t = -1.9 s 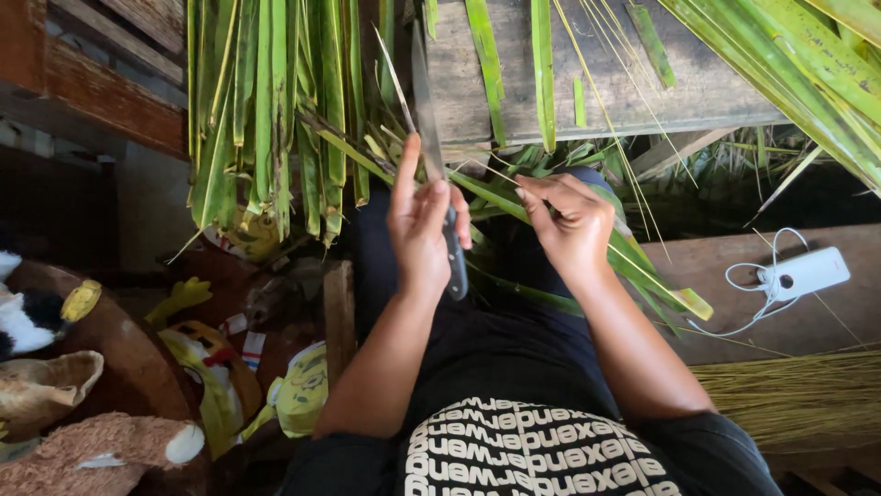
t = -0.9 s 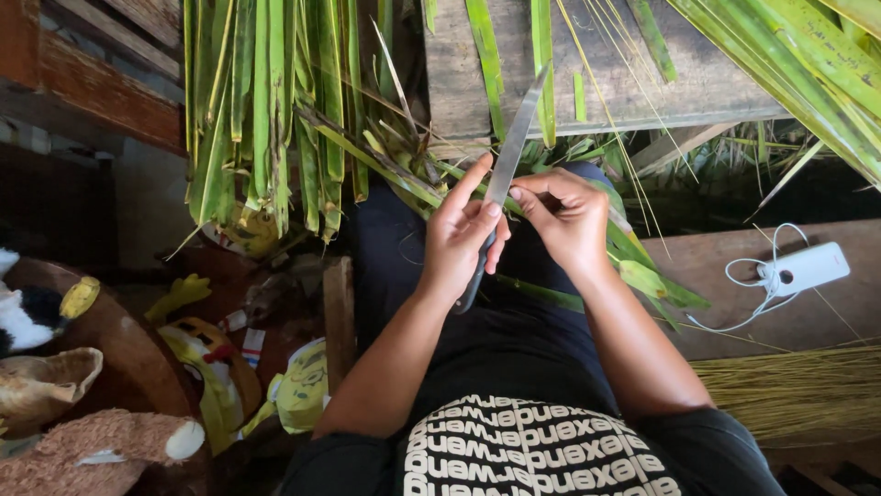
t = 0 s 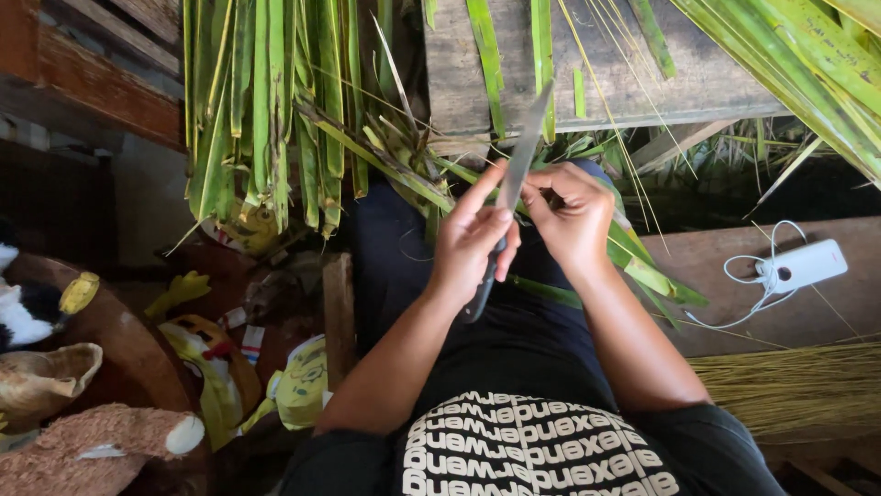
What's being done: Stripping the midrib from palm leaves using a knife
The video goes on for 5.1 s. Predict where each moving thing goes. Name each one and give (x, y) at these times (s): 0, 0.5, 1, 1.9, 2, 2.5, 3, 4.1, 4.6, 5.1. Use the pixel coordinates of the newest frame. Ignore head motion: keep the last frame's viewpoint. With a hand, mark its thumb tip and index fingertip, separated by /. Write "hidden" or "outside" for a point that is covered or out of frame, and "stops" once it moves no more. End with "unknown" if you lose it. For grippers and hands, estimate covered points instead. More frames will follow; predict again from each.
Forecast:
black-handled knife: (509, 198) (502, 192) (448, 169) (509, 196) (491, 182) (473, 175) (468, 183) (454, 189) (397, 155) (490, 217)
thin palm midrib with leaf remnant: (489, 167) (488, 163) (489, 165) (486, 155) (478, 155) (488, 163) (481, 168) (482, 178) (471, 173) (476, 182)
left hand: (510, 214)/(498, 162) (499, 208)/(494, 160) (451, 185)/(436, 145) (507, 214)/(498, 162) (486, 201)/(476, 156) (472, 189)/(459, 143) (467, 199)/(456, 150) (454, 199)/(446, 151) (400, 169)/(383, 121) (489, 231)/(480, 180)
right hand: (520, 184)/(522, 181) (523, 179)/(519, 180) (525, 181)/(522, 185) (515, 186)/(514, 186) (516, 189)/(513, 188) (515, 193)/(513, 188) (511, 200)/(510, 195) (512, 207)/(509, 201) (515, 213)/(511, 208) (506, 207)/(501, 203)

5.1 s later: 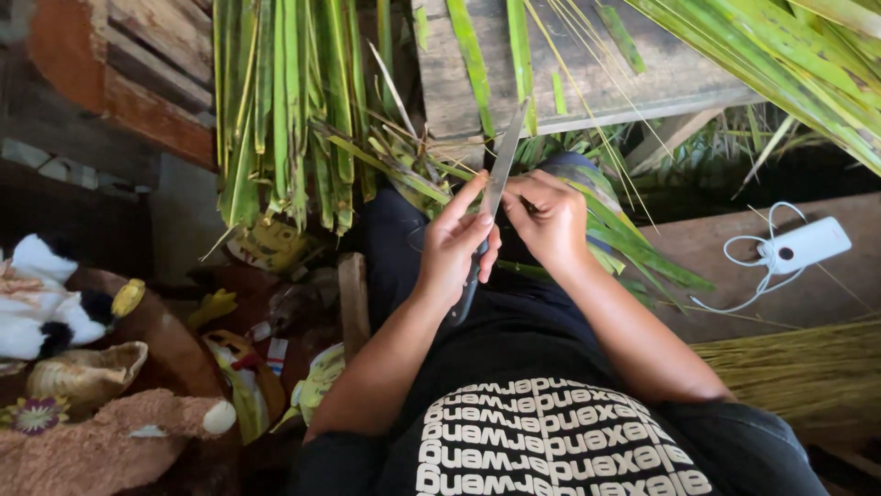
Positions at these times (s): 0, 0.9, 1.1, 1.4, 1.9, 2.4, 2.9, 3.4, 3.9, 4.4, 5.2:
black-handled knife: (490, 207) (420, 167) (482, 188) (463, 188) (432, 173) (484, 205) (467, 202) (445, 192) (448, 191) (412, 174) (462, 198)
thin palm midrib with leaf remnant: (475, 175) (465, 174) (468, 169) (471, 170) (447, 173) (450, 174) (450, 167) (446, 175) (443, 170) (441, 178) (442, 169)
left hand: (490, 219)/(479, 174) (424, 174)/(408, 140) (480, 205)/(471, 166) (465, 199)/(452, 159) (435, 187)/(417, 151) (485, 214)/(473, 174) (467, 209)/(456, 172) (446, 198)/(431, 168) (450, 198)/(436, 165) (411, 181)/(400, 157) (461, 203)/(450, 171)
right hand: (503, 195)/(498, 191) (515, 198)/(510, 195) (508, 194)/(503, 188) (505, 193)/(502, 188) (499, 214)/(496, 227) (495, 208)/(490, 198) (506, 206)/(496, 200) (500, 210)/(490, 203) (494, 206)/(487, 202) (499, 207)/(490, 205) (499, 203)/(492, 196)

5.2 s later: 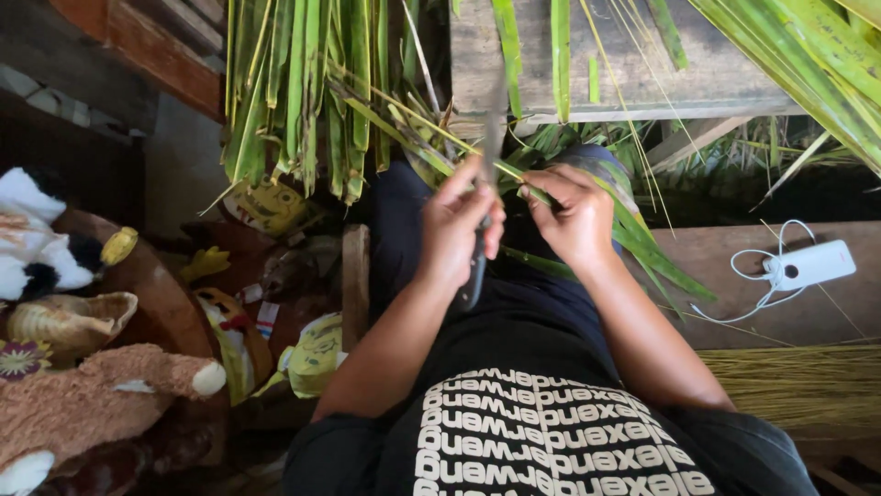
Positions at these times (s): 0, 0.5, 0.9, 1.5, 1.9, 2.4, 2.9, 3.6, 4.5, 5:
black-handled knife: (487, 182) (475, 174) (474, 172) (517, 208) (517, 203) (513, 188) (503, 168) (513, 185) (507, 193) (506, 193)
thin palm midrib with leaf remnant: (471, 149) (474, 140) (433, 117) (455, 131) (457, 135) (461, 138) (459, 131) (463, 92) (456, 95) (456, 102)
left hand: (486, 188)/(477, 153) (480, 182)/(458, 136) (476, 180)/(457, 130) (515, 223)/(510, 167) (516, 211)/(509, 164) (510, 199)/(506, 165) (500, 180)/(484, 141) (513, 196)/(513, 154) (498, 204)/(505, 162) (489, 211)/(506, 172)
right hand: (525, 191)/(520, 183) (532, 186)/(528, 179) (537, 187)/(530, 194) (535, 190)/(535, 194) (532, 187)/(533, 184) (531, 187)/(534, 184) (531, 192)/(531, 183) (533, 172)/(527, 177) (522, 176)/(515, 173) (527, 181)/(520, 191)

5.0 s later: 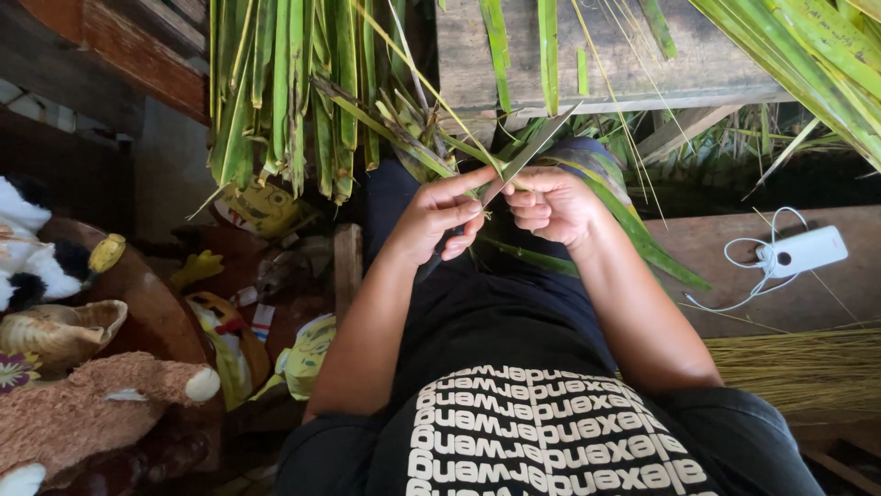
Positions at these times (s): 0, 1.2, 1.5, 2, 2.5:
black-handled knife: (493, 190) (502, 184) (503, 183) (466, 163) (480, 175)
thin palm midrib with leaf remnant: (440, 101) (450, 104) (445, 104) (448, 125) (442, 115)
left hand: (477, 209)/(493, 169) (499, 195)/(497, 147) (502, 192)/(498, 145) (466, 160)/(467, 135) (479, 182)/(474, 145)

